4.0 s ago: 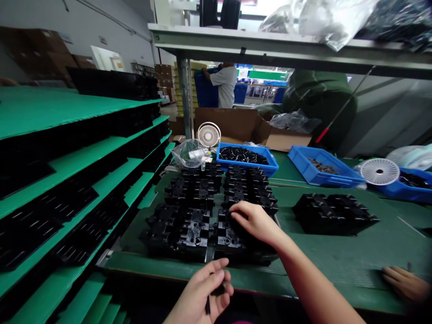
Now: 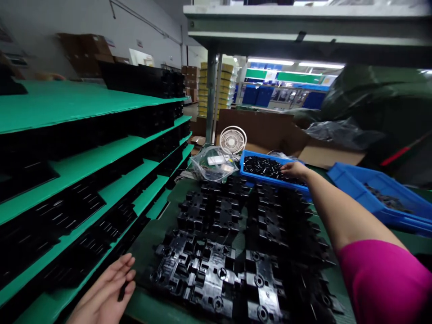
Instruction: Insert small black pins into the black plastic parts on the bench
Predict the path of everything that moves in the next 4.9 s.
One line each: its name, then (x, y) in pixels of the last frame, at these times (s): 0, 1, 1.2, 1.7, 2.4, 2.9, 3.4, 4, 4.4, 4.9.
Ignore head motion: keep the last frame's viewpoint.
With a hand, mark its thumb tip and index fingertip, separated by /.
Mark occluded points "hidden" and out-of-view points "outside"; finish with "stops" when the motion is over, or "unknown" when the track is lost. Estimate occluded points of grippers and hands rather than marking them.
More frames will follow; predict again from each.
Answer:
small black pins: (122, 291) outside (113, 312) (132, 260) hidden hidden hidden hidden hidden hidden
left hand: (125, 276)/(125, 257) (117, 306)/(122, 294) (120, 289)/(126, 275) (140, 264)/(143, 240) (169, 255)/(173, 247) (168, 253)/(170, 247) (170, 269)/(175, 243) (165, 266)/(172, 251) (162, 267)/(170, 255) (161, 267)/(170, 256)
right hand: (281, 172)/(281, 170) (226, 288)/(225, 283) (222, 292)/(227, 290) (227, 265)/(225, 257) (253, 255)/(227, 254) (240, 255)/(217, 251) (224, 259)/(226, 257) (226, 241)/(231, 227) (262, 176)/(262, 177) (263, 179)/(261, 181)

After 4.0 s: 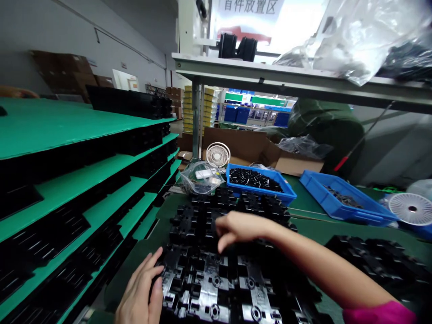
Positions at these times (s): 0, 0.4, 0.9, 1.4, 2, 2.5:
black plastic housing: (196, 286) (196, 286) (196, 286) (196, 286) (187, 296) (172, 287)
left hand: (162, 281)/(168, 266) (157, 284)/(166, 269) (157, 284)/(166, 270) (156, 281)/(165, 269) outside/(218, 283) (202, 315)/(200, 280)
right hand: (219, 247)/(223, 234) (247, 186)/(247, 186) (248, 189)/(246, 190) (228, 173)/(233, 178) (164, 259)/(171, 246) (214, 258)/(210, 243)

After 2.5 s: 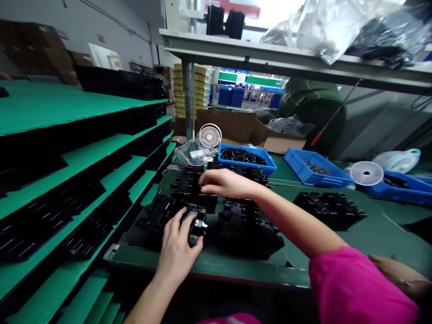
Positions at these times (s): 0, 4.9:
black plastic housing: (248, 232) (266, 247)
left hand: (197, 233)/(195, 215) (251, 237)/(250, 223)

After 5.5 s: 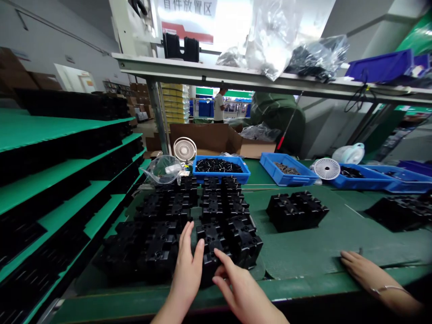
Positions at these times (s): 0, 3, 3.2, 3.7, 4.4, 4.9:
thin metal strips: hidden hidden (163, 275) (184, 273) (189, 265) (192, 278)
right hand: (219, 281)/(213, 251) (155, 221)/(157, 223) (156, 284)/(151, 283) (179, 284)/(175, 275) (207, 274)/(207, 268) (261, 242)/(260, 242)

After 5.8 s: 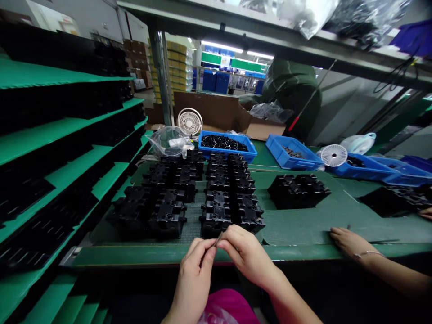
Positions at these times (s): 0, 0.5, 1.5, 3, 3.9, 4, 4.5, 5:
thin metal strips: (217, 240) (213, 236) (214, 238) (217, 267) (189, 252) (186, 251) hidden hidden
left hand: (213, 246)/(217, 243) (213, 239)/(220, 243) (211, 246)/(212, 243) (217, 251)/(223, 267) (194, 249)/(197, 253) (185, 248)/(190, 255) (153, 262)/(160, 249) (149, 265)/(150, 245)
right hand: (220, 244)/(220, 249) (232, 246)/(226, 251) (260, 206)/(256, 208) (255, 205)/(253, 206) (195, 244)/(203, 251) (189, 240)/(197, 247) (170, 215)/(171, 217) (148, 261)/(156, 261)

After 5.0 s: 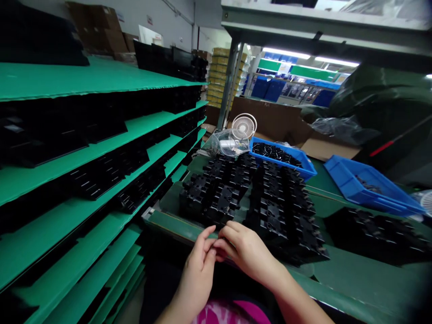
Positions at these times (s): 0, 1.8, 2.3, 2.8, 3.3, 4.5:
thin metal strips: hidden hidden hidden hidden (237, 245) (248, 238)

